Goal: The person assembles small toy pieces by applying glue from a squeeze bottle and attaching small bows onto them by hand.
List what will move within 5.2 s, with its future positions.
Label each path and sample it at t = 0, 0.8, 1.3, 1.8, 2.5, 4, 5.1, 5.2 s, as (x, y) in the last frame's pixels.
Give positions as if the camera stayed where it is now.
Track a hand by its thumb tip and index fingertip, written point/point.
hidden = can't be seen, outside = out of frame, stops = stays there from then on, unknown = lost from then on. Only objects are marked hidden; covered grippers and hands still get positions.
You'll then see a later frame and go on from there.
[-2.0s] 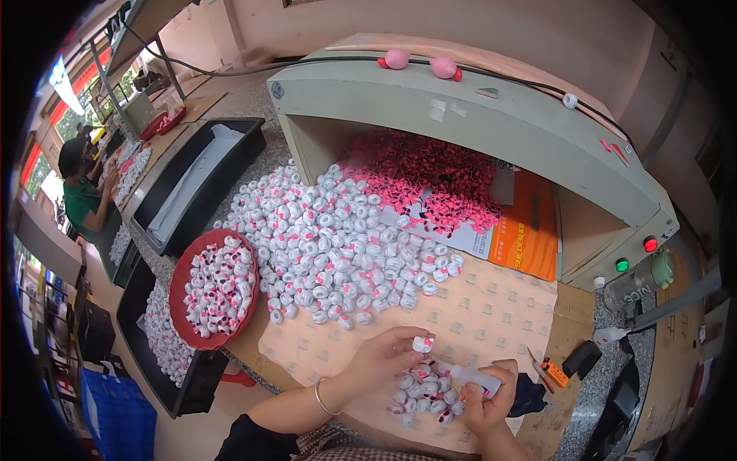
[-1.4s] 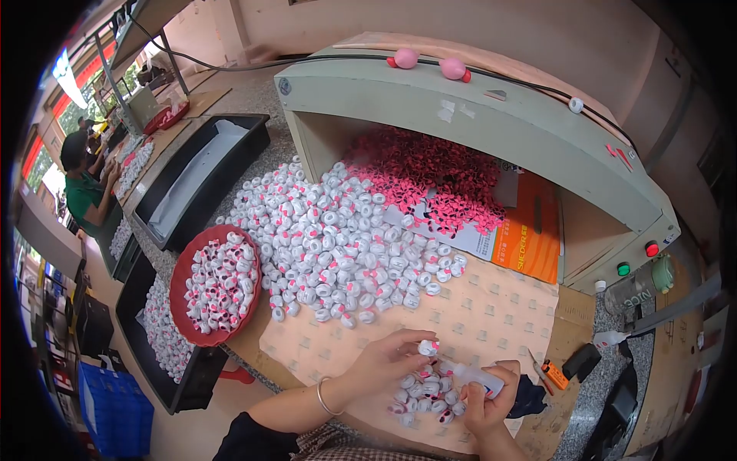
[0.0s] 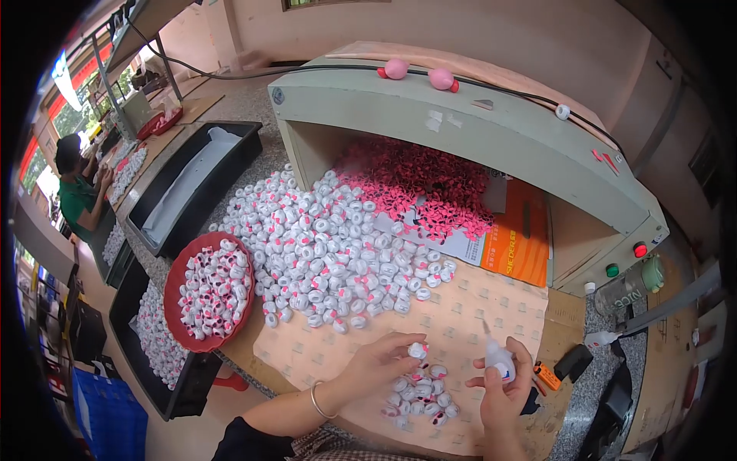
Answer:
glue squeeze bottle: (499, 360) (446, 239) (499, 280) (468, 240) (453, 265) (461, 285) (484, 369) (481, 371)
small white toy head: (418, 350) (415, 347) (422, 360) (418, 357) (420, 361) (418, 358) (427, 369) (429, 372)
left hand: (414, 364)/(422, 339) (412, 360)/(418, 333) (417, 374)/(427, 355) (415, 370)/(423, 349) (417, 375)/(425, 353) (411, 371)/(420, 350) (423, 382)/(434, 360) (423, 384)/(435, 362)
right hand: (492, 366)/(503, 355) (455, 246)/(448, 233) (483, 281)/(485, 277) (456, 248)/(456, 237) (452, 269)/(447, 261) (459, 291)/(461, 280) (455, 367)/(458, 359) (452, 368)/(453, 361)

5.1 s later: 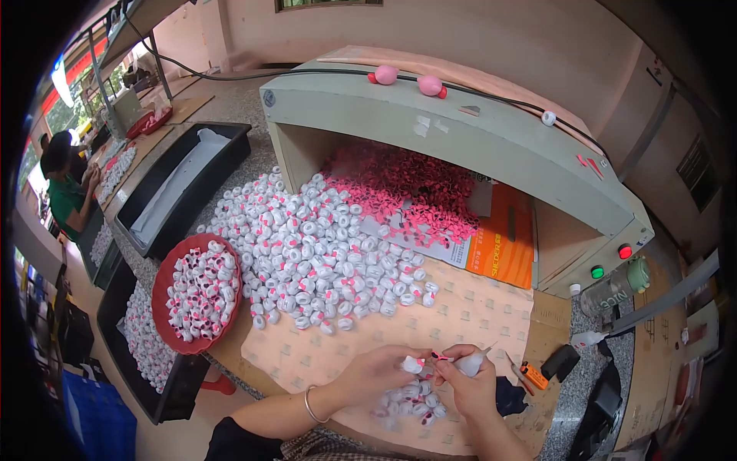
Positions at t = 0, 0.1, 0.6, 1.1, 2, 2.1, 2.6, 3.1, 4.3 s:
glue squeeze bottle: (470, 364) (467, 366) (459, 364) (449, 369) (442, 371) (441, 370) (440, 370) (460, 363) (488, 341)
small pink and black bow: (439, 357) (432, 358) (429, 357) (416, 369) (417, 363) (416, 362) (414, 363) (414, 371) hidden
left hand: (409, 378)/(420, 355) (409, 379)/(421, 357) (411, 381)/(424, 357) (411, 377)/(421, 353) (404, 367)/(415, 347) (404, 366)/(415, 348) (402, 367)/(413, 349) (408, 376)/(418, 355) (428, 305)/(434, 294)
right hand: (441, 362)/(443, 354) (438, 363)/(439, 356) (435, 362)/(437, 361) (424, 373)/(429, 371) (418, 369)/(421, 354) (417, 369)/(420, 354) (414, 371)/(417, 358) (439, 361)/(440, 349) (474, 344)/(484, 323)

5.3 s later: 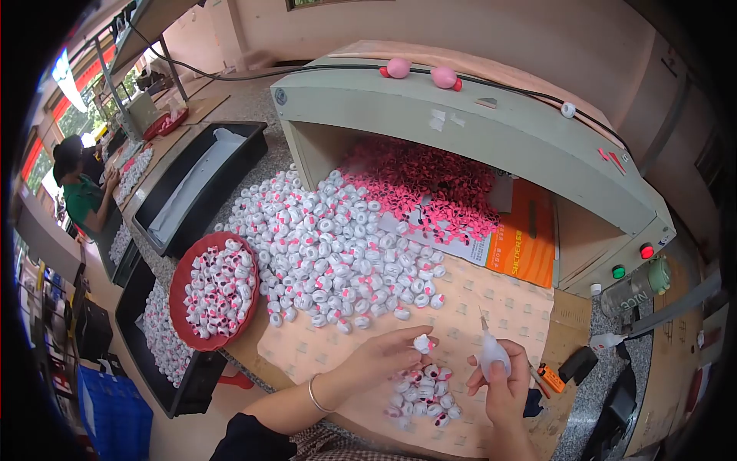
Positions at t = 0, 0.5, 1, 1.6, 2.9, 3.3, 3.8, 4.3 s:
glue squeeze bottle: (494, 356) (486, 371) (478, 372) stops
right hand: (493, 363)/(499, 341) (492, 373)/(495, 360) (480, 378)/(487, 364) (477, 378)/(486, 367) (474, 382)/(484, 371) (472, 381)/(482, 369) (468, 381)/(479, 368) (480, 378)/(488, 367)

